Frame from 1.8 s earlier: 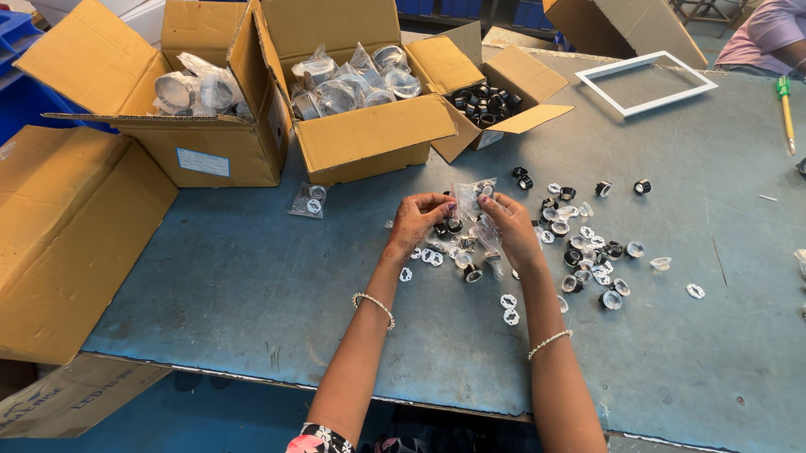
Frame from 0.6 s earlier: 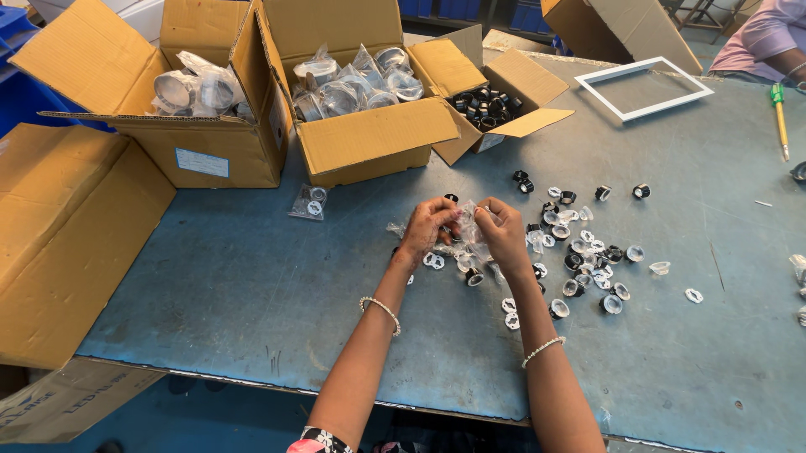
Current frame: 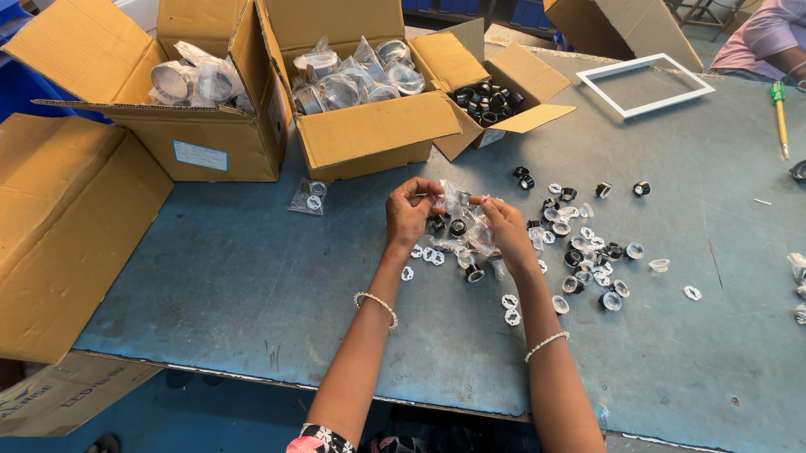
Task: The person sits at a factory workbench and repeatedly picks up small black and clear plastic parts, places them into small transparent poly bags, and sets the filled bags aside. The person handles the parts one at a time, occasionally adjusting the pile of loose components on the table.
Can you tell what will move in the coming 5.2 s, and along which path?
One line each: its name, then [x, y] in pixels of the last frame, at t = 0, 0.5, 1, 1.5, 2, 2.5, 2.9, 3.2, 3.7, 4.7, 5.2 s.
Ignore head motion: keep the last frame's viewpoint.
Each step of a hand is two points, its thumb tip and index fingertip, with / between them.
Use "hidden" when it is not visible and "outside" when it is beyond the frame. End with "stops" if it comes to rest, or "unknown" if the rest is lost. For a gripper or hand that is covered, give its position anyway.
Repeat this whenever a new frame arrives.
small clear poly bag of parts: [453, 200] [467, 204] [464, 203] [485, 200] [499, 206] [500, 214] hidden hidden hidden hidden hidden
small clear zip bag with lens parts: [309, 196] [309, 196] [309, 196] [309, 196] [309, 196] [328, 192] [461, 212] [467, 213] [469, 212] [462, 233] [461, 234]
bunch of empty clear poly bags: [481, 237] [491, 238] [487, 236] [510, 226] [521, 230] [523, 230] [502, 236] [495, 241] [497, 243] [483, 256] [483, 257]
left hand: [433, 194]/[440, 188] [456, 207]/[458, 200] [455, 203]/[459, 195] [452, 202]/[455, 197] [433, 199]/[433, 194] [337, 203]/[316, 185] [453, 204]/[456, 199] [461, 201]/[455, 198] [457, 209]/[460, 211] [464, 223]/[459, 222] [463, 226]/[460, 225]
right hand: [482, 200]/[468, 205] [494, 198]/[482, 204] [485, 203]/[480, 206] [521, 193]/[518, 198] [527, 198]/[522, 200] [524, 200]/[523, 203] [499, 204]/[484, 205] [489, 204]/[476, 213] [486, 207]/[482, 212] [467, 216]/[468, 229] [467, 216]/[465, 228]

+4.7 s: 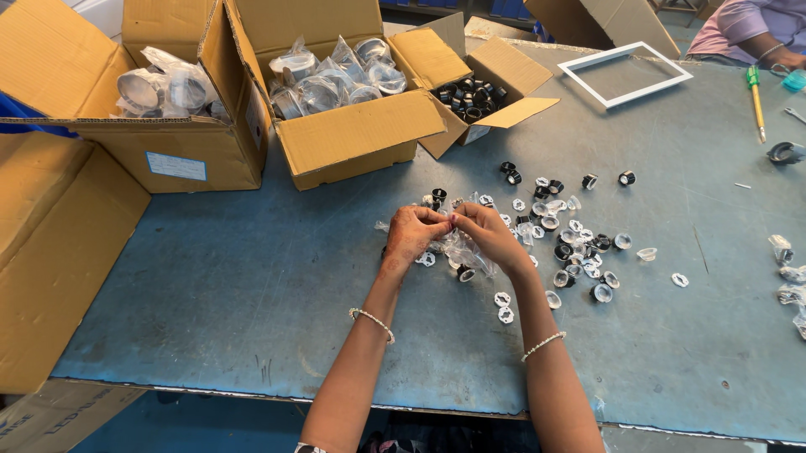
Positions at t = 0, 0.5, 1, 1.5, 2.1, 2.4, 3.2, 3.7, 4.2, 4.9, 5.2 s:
small clear zip bag with lens parts: [450, 235] [450, 236] [439, 223] [446, 200] [448, 204] [449, 208] [449, 206] [447, 212] [447, 210] [453, 203] [459, 200]
bunch of empty clear poly bags: [472, 257] [472, 257] [457, 255] [469, 250] [467, 238] [470, 247] [478, 256] [474, 255] [475, 253] [479, 250] [481, 246]
left hand: [452, 224]/[447, 223] [451, 226]/[448, 226] [428, 208]/[417, 212] [425, 201]/[429, 193] [429, 210]/[432, 203] [435, 217]/[439, 210] [433, 210]/[437, 204] [431, 209]/[439, 204] [435, 210]/[443, 206] stops
right hand: [454, 216]/[456, 229] [455, 217]/[453, 229] [448, 220]/[453, 228] [474, 199]/[457, 211] [472, 195]/[471, 207] [466, 203]/[467, 206] [463, 206]/[463, 205] [461, 213]/[465, 209] [464, 213]/[467, 209] [473, 206]/[470, 206] [483, 198]/[479, 200]

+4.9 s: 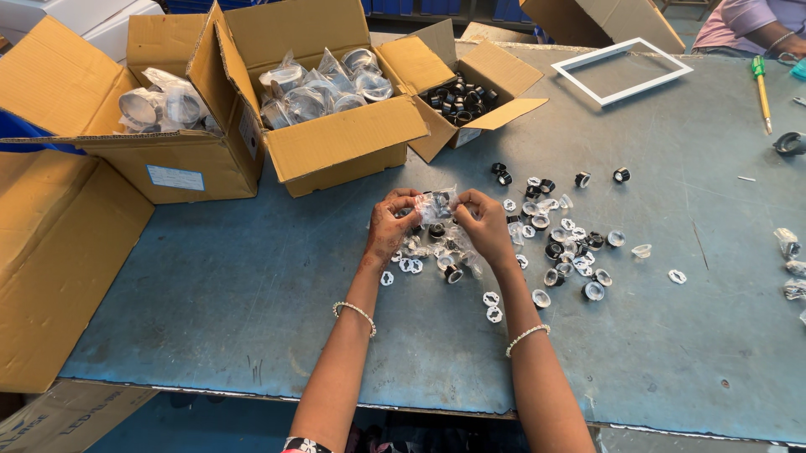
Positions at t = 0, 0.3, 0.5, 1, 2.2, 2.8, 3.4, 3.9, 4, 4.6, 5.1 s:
small clear zip bag with lens parts: [435, 206] [441, 203] [452, 205] [450, 211] [451, 220] [459, 216] [483, 206] [463, 211] [474, 210] [449, 221] [491, 220]
bunch of empty clear poly bags: [465, 252] [468, 247] [474, 241] [475, 244] [464, 253] [483, 238] [495, 230] [480, 236] [484, 234] [451, 236] [490, 224]
small black plastic lens holder: hidden hidden hidden hidden hidden [411, 224] [407, 226] [417, 222] [414, 214] [429, 215] [456, 242]
left hand: [423, 214]/[426, 206] [423, 212]/[426, 208] [428, 214]/[430, 210] [429, 217]/[432, 214] [433, 226]/[435, 227] [435, 223]/[431, 219] [429, 226]/[423, 223] [440, 222]/[435, 215] [437, 216]/[433, 206] [445, 217]/[444, 208] [461, 240]/[483, 217]
right hand: [457, 208]/[455, 209] [467, 200]/[464, 202] [477, 195]/[475, 196] [468, 195]/[467, 203] [463, 198]/[477, 211] [482, 195]/[487, 210] [501, 186]/[496, 198] [482, 195]/[478, 206] [487, 195]/[483, 200] [445, 202]/[444, 193] [515, 189]/[506, 201]

